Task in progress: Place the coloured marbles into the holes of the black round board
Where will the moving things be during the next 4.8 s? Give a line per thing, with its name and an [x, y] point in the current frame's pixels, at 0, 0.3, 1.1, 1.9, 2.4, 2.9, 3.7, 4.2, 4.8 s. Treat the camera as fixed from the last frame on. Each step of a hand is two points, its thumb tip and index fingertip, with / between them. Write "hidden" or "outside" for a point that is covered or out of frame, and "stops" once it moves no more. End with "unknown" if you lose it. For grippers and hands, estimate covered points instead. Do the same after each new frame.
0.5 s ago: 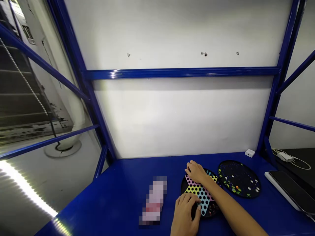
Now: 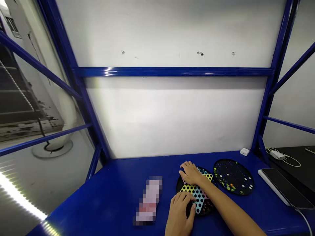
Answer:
right hand: [180, 171]/[180, 170] [180, 163]/[181, 168] [231, 181]/[230, 183] [236, 167]/[237, 173] [223, 182]/[223, 181] [222, 179]/[225, 186] [221, 181]/[223, 185] [217, 166]/[221, 173] [219, 169]/[218, 168]

